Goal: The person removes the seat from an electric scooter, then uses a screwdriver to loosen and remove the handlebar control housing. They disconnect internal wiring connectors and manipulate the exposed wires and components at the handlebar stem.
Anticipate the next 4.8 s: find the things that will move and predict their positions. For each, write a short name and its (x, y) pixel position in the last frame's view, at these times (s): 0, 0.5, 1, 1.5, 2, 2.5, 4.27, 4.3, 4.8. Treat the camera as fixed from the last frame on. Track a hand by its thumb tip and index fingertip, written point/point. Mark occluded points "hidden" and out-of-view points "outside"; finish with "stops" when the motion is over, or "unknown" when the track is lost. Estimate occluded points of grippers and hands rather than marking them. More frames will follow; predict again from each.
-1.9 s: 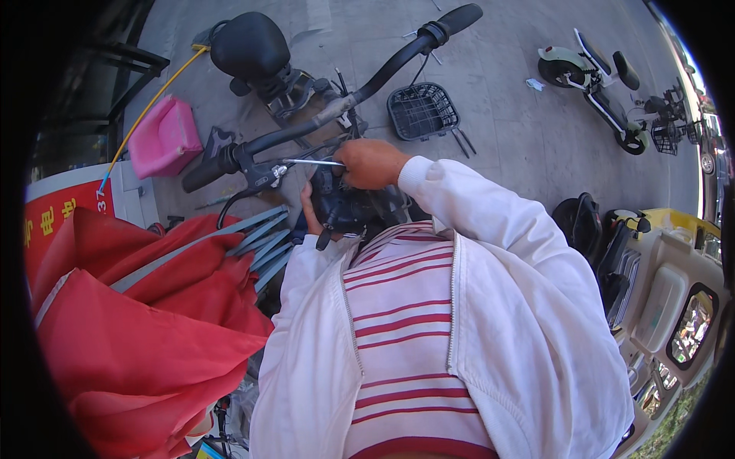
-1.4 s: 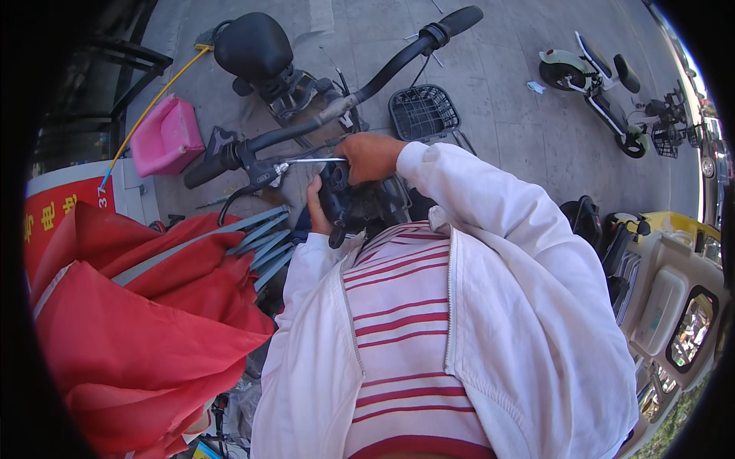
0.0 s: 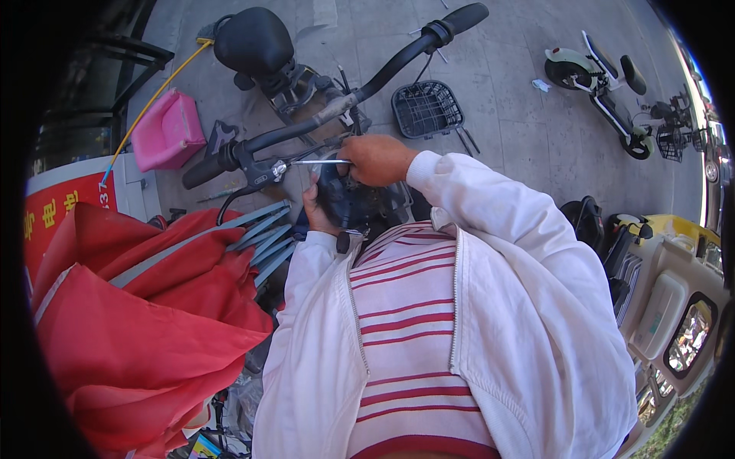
screwdriver with brown handle: (348, 162) (400, 151) (392, 152) (446, 169) (432, 165) (443, 157) (446, 144) (445, 143) (441, 149)
black headlight and control housing: (343, 194) (355, 185) (367, 191) (390, 185) (392, 183) (389, 177) (411, 163) stops
thin black cable: hidden hidden hidden hidden hidden hidden (324, 153) (324, 155) (336, 178)
left hand: (308, 184)/(330, 164) (325, 195)/(339, 167) (337, 166)/(345, 159) (350, 189)/(350, 178) (357, 186)/(365, 195) (383, 186)/(382, 189) (306, 155)/(318, 151) (300, 156)/(312, 153) (326, 183)/(334, 175)
right hand: (358, 171)/(352, 170) (381, 161)/(387, 150) (377, 170)/(377, 170) (423, 170)/(423, 167) (418, 154)/(402, 147) (431, 137)/(430, 153) (415, 148)/(436, 152) (415, 146)/(438, 149) (413, 148)/(431, 158)

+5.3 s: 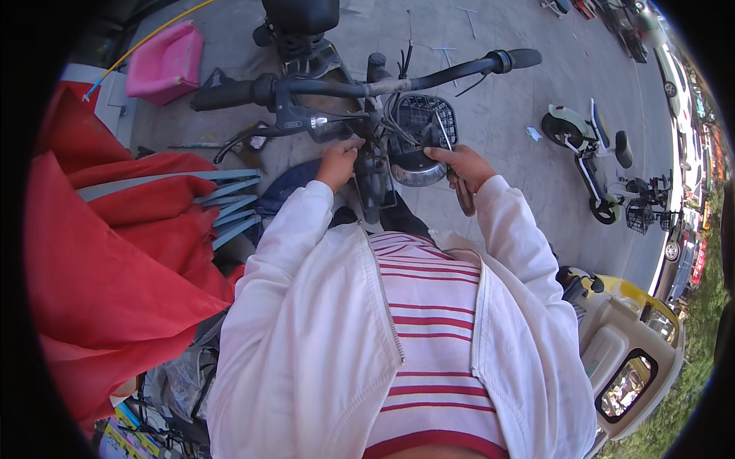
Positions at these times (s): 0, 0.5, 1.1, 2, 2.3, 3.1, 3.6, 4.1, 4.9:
thin black cable: (362, 141) (382, 136) (377, 149) (366, 155) (350, 165) (356, 142) (355, 146) (359, 163) (358, 156)
left hand: (355, 149)/(362, 140) (386, 142)/(385, 129) (382, 153)/(381, 150) (358, 164)/(359, 171) (340, 171)/(342, 172) (348, 151)/(354, 158) (348, 157)/(353, 164) (353, 177)/(363, 178) (357, 171)/(359, 168)
right hand: (428, 150)/(440, 164) (430, 151)/(437, 160) (430, 154)/(433, 170) (437, 146)/(438, 150) (438, 142)/(438, 147) (435, 143)/(436, 152) (435, 146)/(435, 158) (435, 150)/(433, 155) (431, 153)/(436, 148)

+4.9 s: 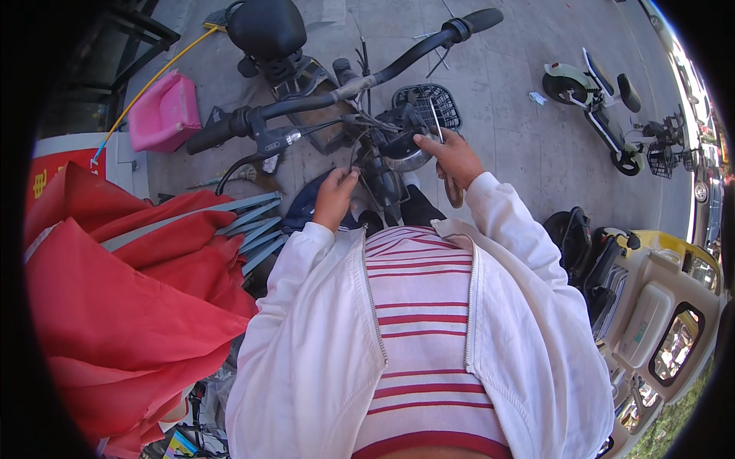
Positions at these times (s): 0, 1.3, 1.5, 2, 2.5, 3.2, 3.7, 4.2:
screwdriver with brown handle: (444, 151) (451, 167) (453, 165) (445, 156) (429, 156) (416, 160) (428, 139) (425, 157)
black headlight and control housing: (403, 142) (393, 152) (395, 149) (394, 144) (388, 146) (384, 146) (392, 154) (394, 168)
left hand: (354, 173)/(357, 170) (390, 155)/(385, 156) (392, 154)/(388, 155) (395, 149)/(392, 146) (392, 150)/(386, 149) (392, 150)/(389, 147) (392, 160)/(389, 152) (387, 164)/(386, 154)
right hand: (418, 140)/(426, 133) (441, 170)/(430, 161) (439, 168)/(431, 159) (429, 159)/(429, 156) (417, 160)/(418, 157) (404, 153)/(407, 160) (403, 153)/(407, 135) (409, 165)/(407, 157)

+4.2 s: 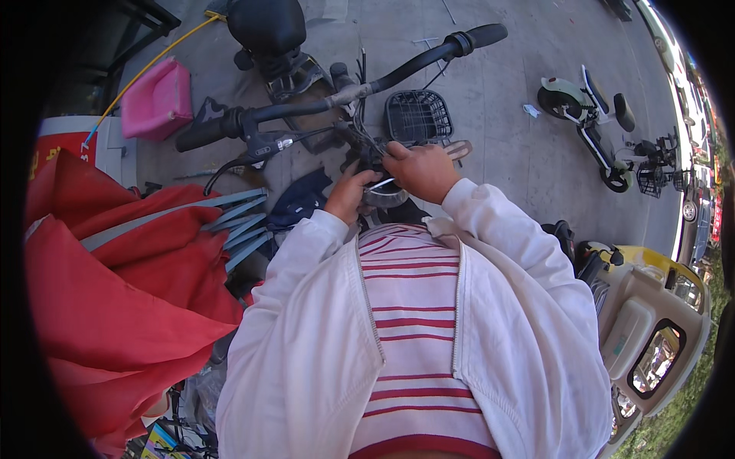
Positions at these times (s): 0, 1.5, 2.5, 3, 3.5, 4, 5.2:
screwdriver with brown handle: (416, 169) (421, 185) (373, 159) (369, 158) (374, 146) (368, 170) (375, 159)
black headlight and control housing: (384, 177) (355, 195) (339, 199) (338, 195) (344, 185) (335, 190) (316, 195)
wire bundle with white connector: (362, 129) (362, 129) (362, 129) (362, 129) (362, 129) (358, 138) (342, 172)
left hand: (377, 172)/(376, 162) (311, 181)/(330, 179) (303, 176)/(335, 167) (305, 172)/(334, 165) (309, 167)/(336, 161) (299, 165)/(330, 158) (277, 177)/(307, 166)
right hand: (399, 176)/(397, 168) (393, 185)/(388, 175) (344, 168)/(360, 169) (342, 165)/(358, 167) (350, 152)/(362, 151) (353, 181)/(343, 166) (348, 176)/(347, 159)

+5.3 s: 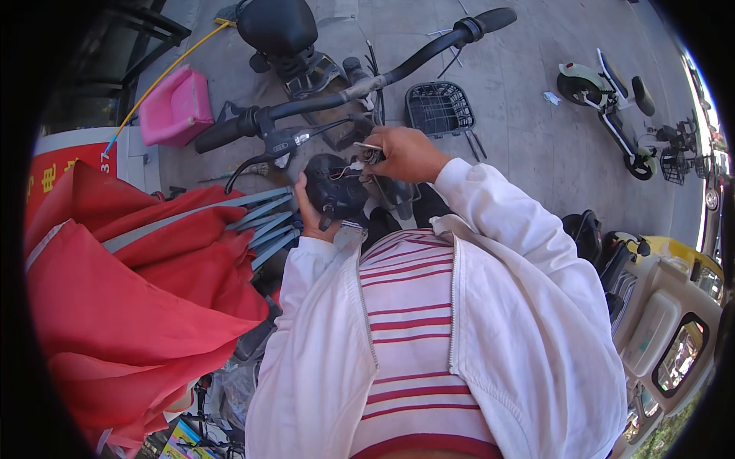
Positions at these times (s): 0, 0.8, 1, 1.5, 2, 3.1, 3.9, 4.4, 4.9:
screwdriver with brown handle: (393, 150) (380, 210) (371, 214) (364, 194) (391, 220) (447, 180) (489, 178) (495, 217) (493, 224)
black headlight and control housing: (335, 190) (328, 222) (325, 225) (325, 228) (323, 233) (337, 222) (347, 228) (342, 222) (340, 217)
wire bundle with white connector: (358, 165) (352, 179) (348, 179) (344, 181) (374, 177) stops
thin black cable: hidden hidden hidden hidden (353, 222) (400, 181) (442, 174) (459, 219) (450, 224)
left hand: (301, 174)/(327, 162) (290, 204)/(317, 193) (291, 204)/(318, 196) (289, 207)/(317, 200) (285, 215)/(311, 203) (297, 204)/(332, 189) (302, 205)/(348, 184) (298, 209)/(322, 186) (294, 217)/(313, 189)
right hand: (371, 170)/(369, 155) (356, 217)/(357, 200) (353, 221)/(353, 202) (334, 192)/(335, 196) (367, 230)/(366, 226) (426, 178)/(422, 174) (463, 163)/(463, 154) (445, 214)/(471, 202) (459, 224)/(470, 213)

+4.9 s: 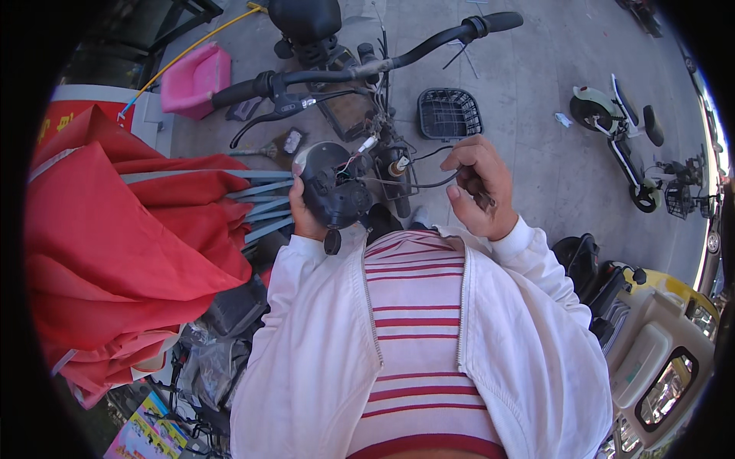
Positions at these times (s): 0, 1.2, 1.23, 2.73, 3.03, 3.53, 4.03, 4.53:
screwdriver with brown handle: (477, 189) (415, 166) (416, 166) (420, 164) (422, 169) (381, 185) (385, 187) (396, 177)
black headlight and control housing: (334, 187) (344, 195) (345, 195) (335, 195) (332, 202) (338, 203) (343, 204) (334, 197)
thin black cable: (434, 185) (394, 187) (394, 187) (398, 181) (399, 181) hidden hidden hidden
left hand: (291, 178)/(313, 158) (366, 217)/(308, 169) (367, 217)/(309, 170) (359, 219)/(306, 175) (356, 225)/(302, 181) (364, 225)/(315, 176) (367, 226)/(323, 178) (359, 220)/(307, 178)
right hand: (443, 186)/(455, 176) (393, 148)/(381, 148) (394, 148)/(382, 148) (392, 147)/(388, 151) (395, 155)/(392, 158) (360, 192)/(360, 184) (364, 193)/(368, 189) (369, 174)/(376, 171)

